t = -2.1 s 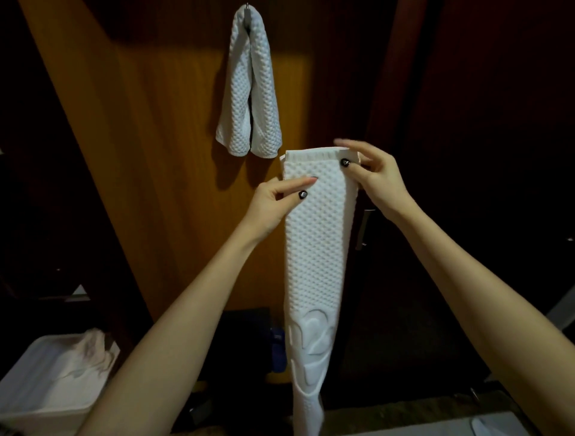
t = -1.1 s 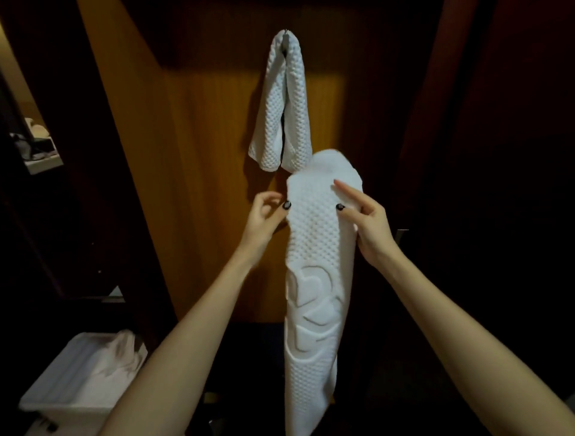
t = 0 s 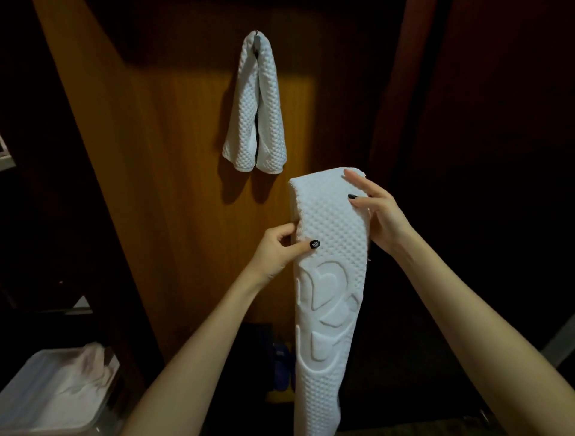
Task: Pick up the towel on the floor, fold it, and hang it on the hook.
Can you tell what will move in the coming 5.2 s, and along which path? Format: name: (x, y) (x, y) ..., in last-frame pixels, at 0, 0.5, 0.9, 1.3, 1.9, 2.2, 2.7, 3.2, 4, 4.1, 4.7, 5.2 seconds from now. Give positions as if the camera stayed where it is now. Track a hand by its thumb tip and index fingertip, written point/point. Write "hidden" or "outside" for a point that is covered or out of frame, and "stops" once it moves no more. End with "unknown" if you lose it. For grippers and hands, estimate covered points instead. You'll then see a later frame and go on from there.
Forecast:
white waffle towel with embossed emblem: (329, 292) (320, 279) (300, 301) (335, 279) (342, 231) (347, 228) (355, 230) (356, 248) (340, 311) (340, 309) (366, 256) (368, 248)
left hand: (315, 242)/(314, 232) (312, 231)/(308, 235) (304, 220)/(306, 220) (322, 271)/(315, 227) (324, 265)/(302, 228) (316, 294)/(296, 252) (355, 258)/(349, 241) (344, 236)/(338, 224) (339, 221)/(342, 215) (338, 231)/(342, 219) (350, 293)/(329, 253) (332, 323)/(322, 312)
right hand: (345, 203)/(342, 174) (354, 187)/(354, 164) (329, 242)/(329, 221) (348, 201)/(345, 183) (371, 151)/(371, 132) (378, 150)/(378, 132) (392, 148)/(391, 130) (387, 168)/(383, 151) (375, 220)/(362, 216) (370, 230)/(369, 216) (397, 186)/(396, 172) (402, 178)/(404, 163)

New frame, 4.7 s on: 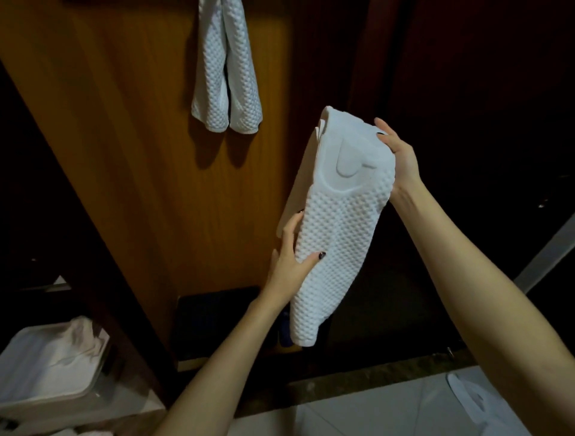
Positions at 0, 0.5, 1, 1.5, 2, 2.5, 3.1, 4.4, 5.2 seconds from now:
white waffle towel with embossed emblem: (341, 211) (344, 203) (321, 202) (316, 191) (320, 189) (339, 191) (340, 198) (349, 159) (369, 181)
left hand: (327, 248)/(305, 210) (310, 278)/(300, 268) (267, 260)/(263, 252) (228, 241)/(238, 239) (209, 247)/(199, 223) (243, 266)/(249, 255) (292, 290)/(287, 279) (330, 265)/(297, 238) (297, 271)/(303, 271)
right hand: (372, 138)/(372, 124) (378, 130)/(381, 114) (375, 137)/(386, 127) (378, 145)/(388, 134) (390, 150)/(398, 139) (367, 146)/(374, 133) (370, 117)/(375, 103) (384, 97)/(398, 85) (410, 127)/(417, 112)

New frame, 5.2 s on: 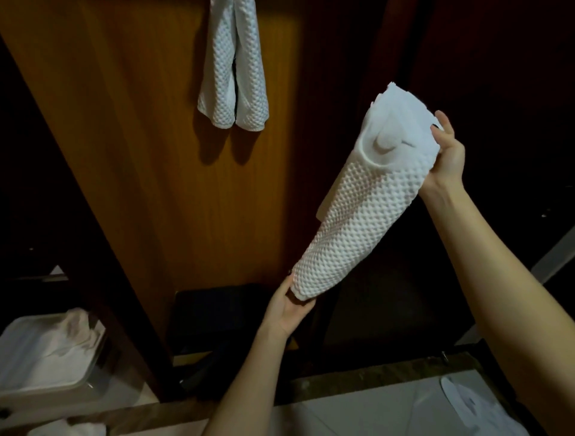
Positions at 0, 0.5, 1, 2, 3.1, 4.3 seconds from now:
white waffle towel with embossed emblem: (377, 184) (386, 188) (395, 193) (282, 122) (287, 86) outside

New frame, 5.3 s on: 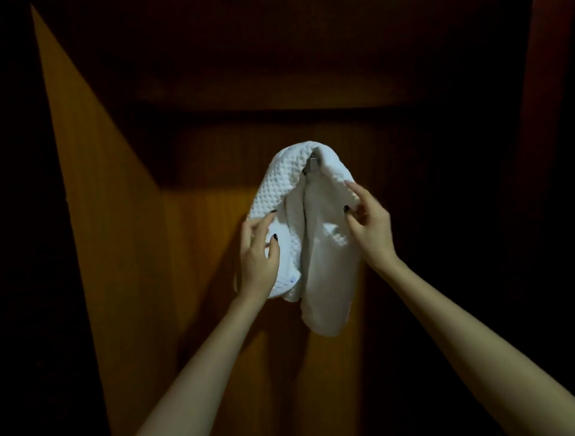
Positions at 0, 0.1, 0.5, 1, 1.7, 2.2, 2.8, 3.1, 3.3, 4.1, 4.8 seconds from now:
white waffle towel with embossed emblem: (314, 220) (315, 222) (321, 220) (313, 230) (313, 231) (325, 258) stops
left hand: (271, 237)/(272, 212) (276, 235)/(277, 216) (270, 259)/(278, 232) (313, 294)/(319, 261) (304, 353)/(315, 323) outside outside outside outside outside outside
right hand: (347, 213)/(349, 180) (350, 225)/(348, 202) (349, 267)/(347, 236) (345, 283)/(331, 257) (341, 346)/(323, 314) outside outside unknown

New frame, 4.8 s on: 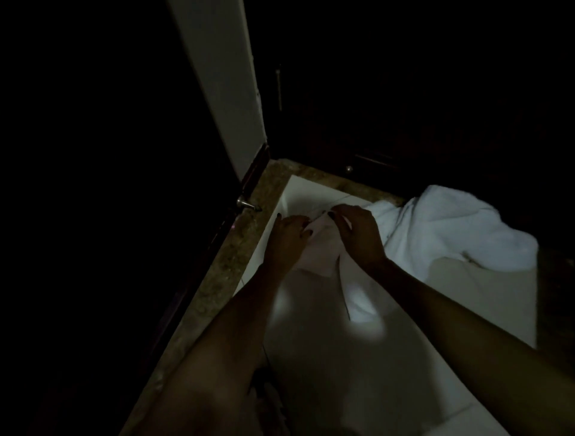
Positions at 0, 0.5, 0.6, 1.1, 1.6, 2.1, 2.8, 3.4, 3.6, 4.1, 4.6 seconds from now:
white towel with blue flower logo: (319, 243) outside hidden hidden hidden hidden hidden hidden hidden hidden hidden
left hand: (308, 228)/(305, 221) outside unknown

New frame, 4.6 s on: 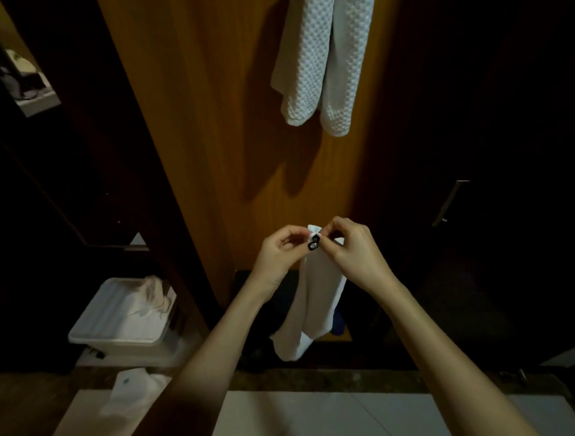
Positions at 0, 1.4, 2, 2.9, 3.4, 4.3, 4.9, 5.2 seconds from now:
white towel with blue flower logo: (310, 297) (298, 273) (293, 296) (272, 304) (263, 303) (295, 279) (318, 279) (319, 270)
left hand: (315, 243)/(315, 234) (245, 191)/(242, 190) (255, 203)/(258, 192) (290, 202)/(292, 195) (277, 202)/(280, 192) (271, 197)/(275, 189) (328, 178)/(343, 148) (341, 162)/(363, 121)
right hand: (316, 234)/(318, 239) (363, 206)/(371, 220) (367, 216)/(370, 212) (297, 211)/(305, 208) (277, 201)/(291, 196) (316, 183)/(328, 167) (388, 122)/(378, 90) (396, 166)/(389, 143)

